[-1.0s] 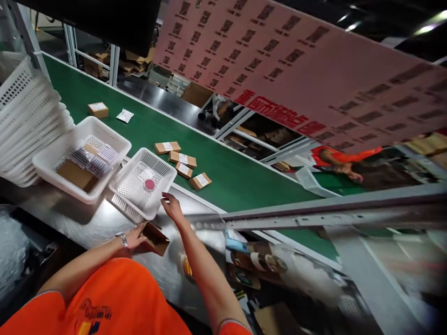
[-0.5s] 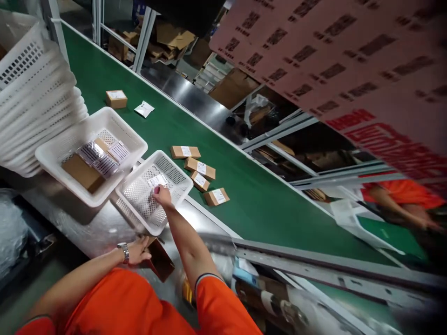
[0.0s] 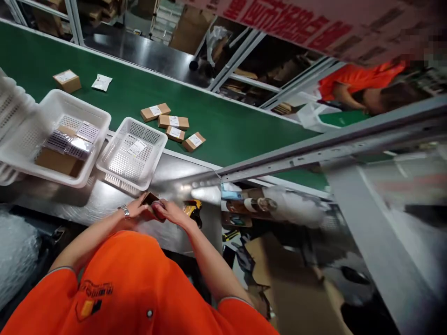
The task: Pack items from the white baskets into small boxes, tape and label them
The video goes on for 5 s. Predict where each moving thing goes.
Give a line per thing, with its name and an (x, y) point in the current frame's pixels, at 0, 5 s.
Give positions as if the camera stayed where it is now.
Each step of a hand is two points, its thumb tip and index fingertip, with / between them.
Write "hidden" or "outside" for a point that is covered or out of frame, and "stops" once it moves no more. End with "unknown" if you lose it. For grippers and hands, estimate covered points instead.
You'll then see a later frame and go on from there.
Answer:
small brown cardboard box: (152, 204) (168, 218)
yellow tape dispenser: (193, 213) (191, 238)
left hand: (148, 206)/(149, 193) (162, 207)/(155, 198)
right hand: (155, 205)/(157, 209) (189, 247)/(186, 233)

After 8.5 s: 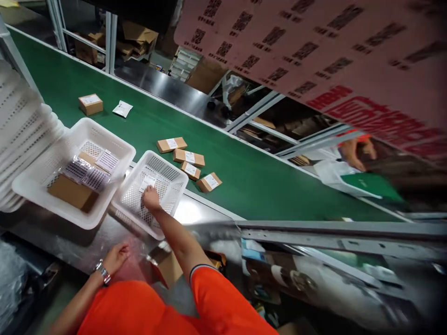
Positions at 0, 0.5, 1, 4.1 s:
small brown cardboard box: (166, 265) (166, 265) (160, 272) (170, 256)
white shipping label: (147, 183) (155, 212) (169, 269) (181, 267)
left hand: (131, 255)/(135, 249) (139, 224)/(142, 231) (174, 282)/(167, 268) (161, 257)/(158, 255)
right hand: (144, 195)/(144, 191) (170, 227)/(164, 228) (184, 277)/(178, 269) (170, 266)/(171, 272)

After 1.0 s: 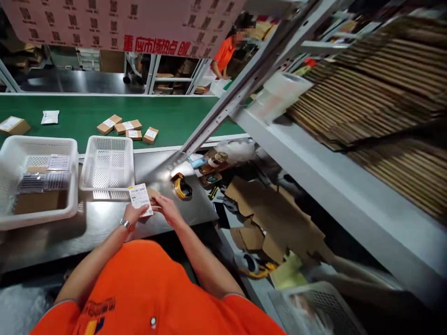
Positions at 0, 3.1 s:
small brown cardboard box: (145, 210) (149, 200)
white shipping label: (140, 199) (153, 197)
left hand: (151, 206)/(146, 204) (140, 202)/(138, 202)
right hand: (152, 197)/(150, 198) (151, 204)/(154, 208)

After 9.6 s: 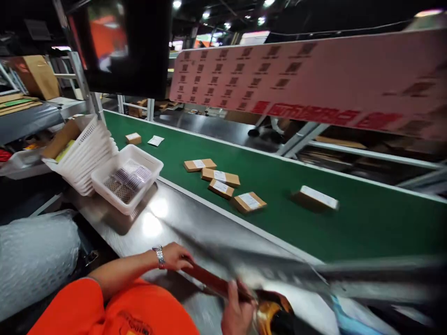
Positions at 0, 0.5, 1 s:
flat-pack brown cardboard box: (213, 281) (201, 276) (192, 244)
white label sheet: hidden (205, 310) (203, 298)
left hand: (190, 266)/(191, 267) (206, 262)/(179, 263) (181, 238)/(174, 245)
right hand: (228, 274)/(232, 269) (222, 278)/(218, 266) (202, 288)/(211, 281)

